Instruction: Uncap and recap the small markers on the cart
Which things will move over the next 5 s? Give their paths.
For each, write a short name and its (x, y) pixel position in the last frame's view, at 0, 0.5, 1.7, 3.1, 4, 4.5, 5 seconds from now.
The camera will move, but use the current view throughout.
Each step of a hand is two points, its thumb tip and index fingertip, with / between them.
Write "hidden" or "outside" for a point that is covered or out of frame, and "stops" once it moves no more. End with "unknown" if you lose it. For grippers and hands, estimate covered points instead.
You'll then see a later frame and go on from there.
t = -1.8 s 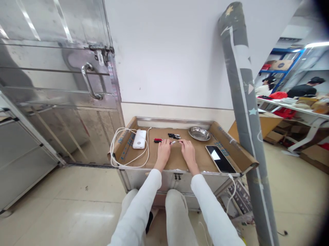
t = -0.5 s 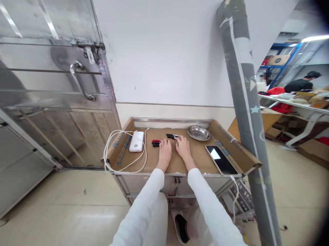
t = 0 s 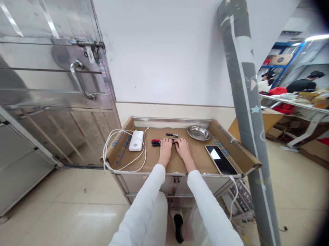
small black-capped marker: (173, 141) (173, 142) (174, 141) (159, 145) (156, 147) stops
small black-capped marker: (172, 136) (172, 136) (172, 136) (172, 136) (173, 136) (175, 143) (174, 143)
left hand: (169, 143)/(171, 143) (172, 144)/(173, 144) (171, 144)/(174, 141) (162, 146)/(162, 144) (168, 147)/(168, 144) (173, 144)/(172, 144) (172, 145)/(174, 145)

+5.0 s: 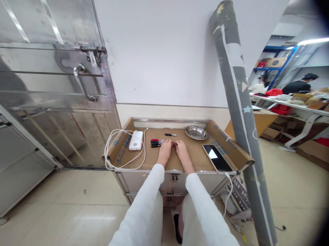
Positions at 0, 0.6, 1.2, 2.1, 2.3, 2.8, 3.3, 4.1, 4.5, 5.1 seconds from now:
small black-capped marker: (173, 142) (173, 143) (173, 143) (172, 144) (172, 143) (172, 144) (172, 144) (166, 145) (158, 147) (158, 147)
small black-capped marker: (171, 135) (171, 135) (171, 135) (171, 135) (171, 135) (171, 135) (171, 135) (171, 135) (172, 136) (171, 146)
left hand: (171, 144)/(172, 144) (171, 145)/(173, 146) (171, 145)/(173, 146) (170, 145)/(172, 146) (170, 146)/(172, 146) (170, 146)/(172, 146) (170, 146)/(172, 144) (169, 144)/(171, 142) (173, 140)/(175, 135) (174, 148)/(174, 146)
right hand: (177, 144)/(173, 145) (177, 146)/(173, 147) (178, 147)/(175, 149) (177, 148)/(175, 150) (177, 147)/(174, 149) (177, 147)/(174, 149) (177, 147)/(174, 148) (176, 145)/(174, 147) (182, 141)/(179, 142) (183, 142)/(181, 141)

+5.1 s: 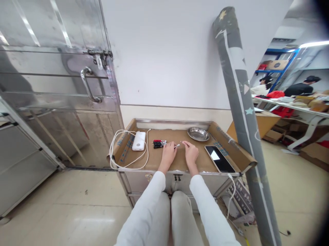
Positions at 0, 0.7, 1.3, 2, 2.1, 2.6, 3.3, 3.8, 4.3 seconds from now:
small black-capped marker: (174, 146) (166, 144) (161, 146) (161, 148) (161, 148) (161, 148) (160, 147) (161, 148) (174, 146)
left hand: (176, 148)/(176, 147) (167, 146)/(169, 143) (167, 148)/(164, 144) (175, 149)/(177, 149) (175, 149)/(177, 149) (175, 149)/(177, 150) (167, 146)/(167, 143) (166, 148)/(165, 144) (175, 148)/(175, 145)
right hand: (185, 142)/(183, 142) (174, 149)/(172, 137) (178, 147)/(175, 144) stops

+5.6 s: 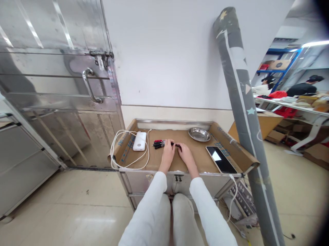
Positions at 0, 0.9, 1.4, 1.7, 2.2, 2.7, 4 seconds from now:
small black-capped marker: (175, 145) (177, 144) (178, 145) (178, 145) (176, 143) (169, 141) (175, 141)

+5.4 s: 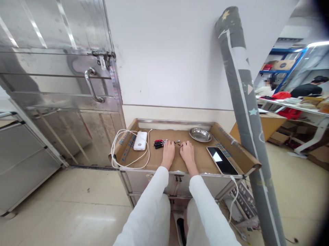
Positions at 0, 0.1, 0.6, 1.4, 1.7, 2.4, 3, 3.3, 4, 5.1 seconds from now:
small black-capped marker: (160, 147) (160, 147) (160, 147) (161, 146) (162, 146) (177, 144) (176, 142) (176, 143) (178, 145) (178, 142)
left hand: (173, 145)/(173, 145) (172, 145)/(173, 145) (172, 147)/(173, 145) (164, 146)/(163, 143) (166, 145)/(167, 143) (178, 145)/(179, 144) (176, 142)/(175, 141) (172, 140)/(172, 139) (173, 142)/(174, 142) (174, 143)/(175, 143)
right hand: (184, 147)/(181, 147) (183, 147)/(181, 147) (183, 147)/(180, 144) (183, 148)/(181, 144) (183, 148)/(182, 144) (181, 147)/(179, 145) (180, 146)/(176, 142) (181, 146)/(176, 142) (181, 147)/(177, 145) (185, 144)/(183, 141)

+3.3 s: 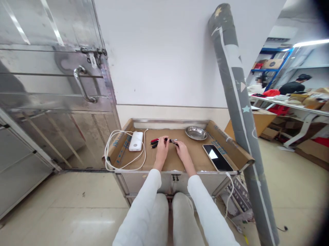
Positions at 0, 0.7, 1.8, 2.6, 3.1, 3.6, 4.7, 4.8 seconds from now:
left hand: (168, 140)/(168, 138) (169, 141)/(170, 142) (170, 142)/(171, 142) (172, 147)/(174, 144) (172, 145)/(174, 145) (170, 145)/(172, 146) stops

